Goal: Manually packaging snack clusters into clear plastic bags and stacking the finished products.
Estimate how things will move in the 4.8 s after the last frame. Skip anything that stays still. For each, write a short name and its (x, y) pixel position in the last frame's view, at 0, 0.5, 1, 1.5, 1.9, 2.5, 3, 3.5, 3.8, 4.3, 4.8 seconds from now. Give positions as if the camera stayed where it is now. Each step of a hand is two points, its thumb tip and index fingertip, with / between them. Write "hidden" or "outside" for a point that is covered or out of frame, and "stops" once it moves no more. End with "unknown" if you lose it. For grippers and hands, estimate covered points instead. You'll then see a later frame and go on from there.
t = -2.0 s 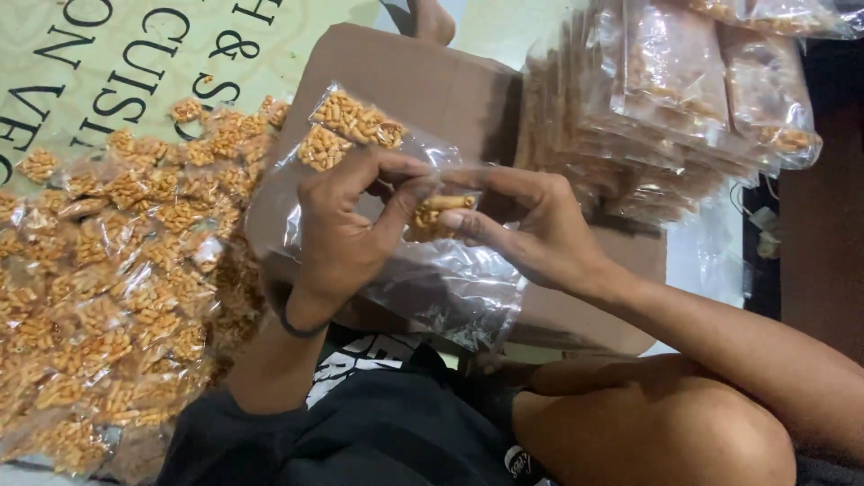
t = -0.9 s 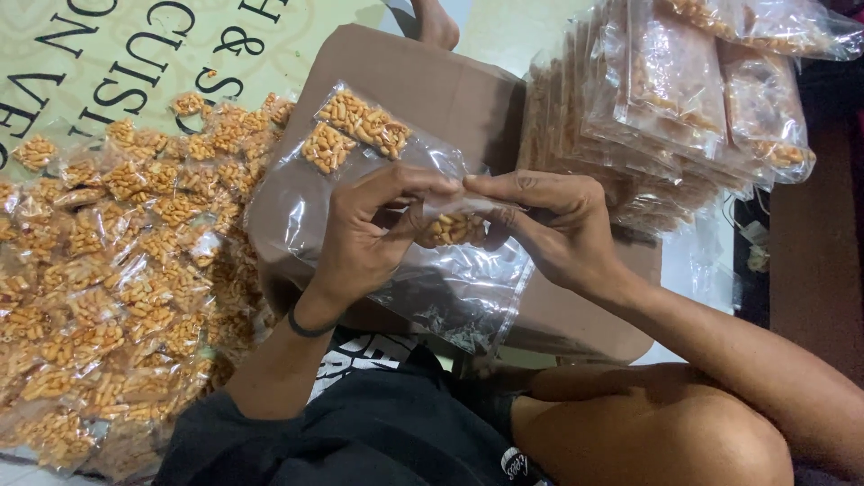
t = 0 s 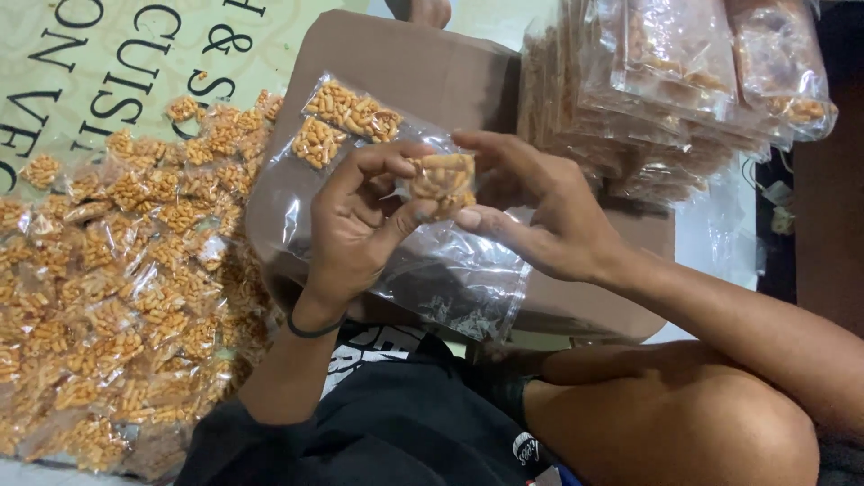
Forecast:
small wrapped snack cluster: (443, 184) (438, 180) (452, 167) (447, 154) (482, 173) (548, 166) (570, 267) (545, 286) (497, 259) (363, 219) (309, 175)
large clear plastic bag: (398, 223) (398, 223) (398, 223) (398, 223) (398, 223) (398, 223) (430, 206) (438, 215) (407, 221) (375, 228) (363, 219)
left hand: (431, 211)/(413, 175) (459, 212)/(435, 178) (479, 233)/(471, 174) (457, 213)/(461, 172) (490, 217)/(480, 165) (480, 275)/(486, 258) (497, 263)/(487, 262) (503, 258)/(483, 262) (497, 257)/(489, 252) (490, 267)/(484, 262) (481, 262)/(476, 254)
right hand: (462, 219)/(453, 139) (458, 214)/(463, 177) (486, 183)/(486, 160) (494, 207)/(466, 186) (505, 216)/(519, 149) (578, 201)/(584, 158) (603, 274)/(597, 264) (575, 288)/(562, 277) (530, 284)/(511, 260) (385, 256)/(352, 224) (338, 236)/(306, 194)

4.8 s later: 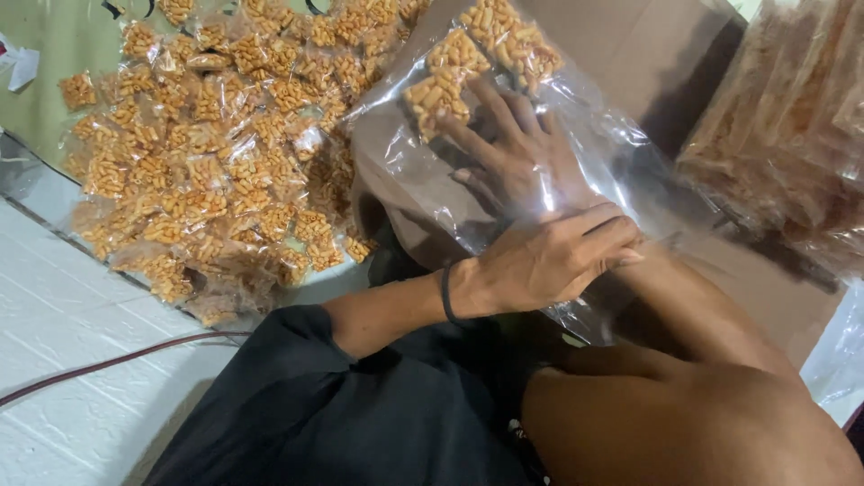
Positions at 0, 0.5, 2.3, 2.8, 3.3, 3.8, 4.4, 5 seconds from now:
small wrapped snack cluster: (439, 101) (414, 106) (419, 97) stops
small wrapped snack cluster: hidden hidden hidden hidden hidden (434, 84) (604, 143) (592, 143)
left hand: (628, 250)/(627, 239) (638, 265)/(637, 251) (319, 95)/(301, 66) (218, 102)/(174, 83) (165, 71)/(153, 57) (408, 97)/(399, 24) (602, 202)/(600, 108) (583, 183)/(588, 114)

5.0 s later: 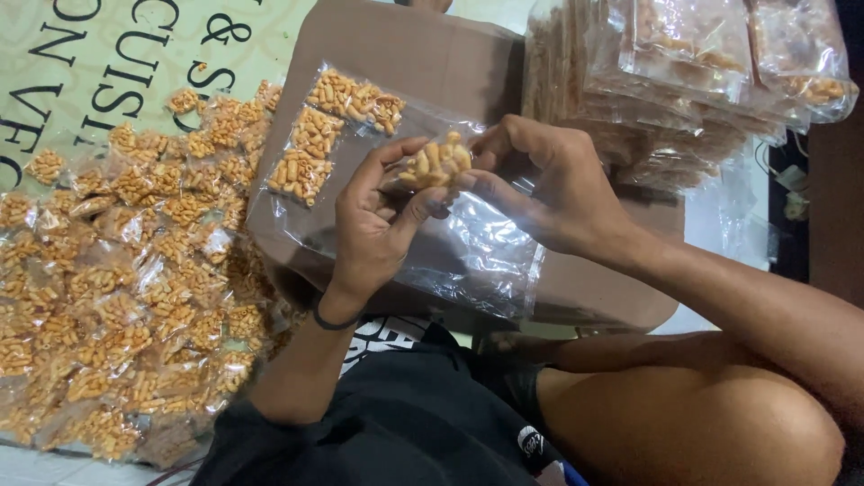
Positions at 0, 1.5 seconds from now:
small wrapped snack cluster: (436, 165) (586, 168)
left hand: (444, 197)/(426, 144) (533, 286)/(519, 258)
right hand: (469, 186)/(477, 172) (618, 186)/(622, 153)

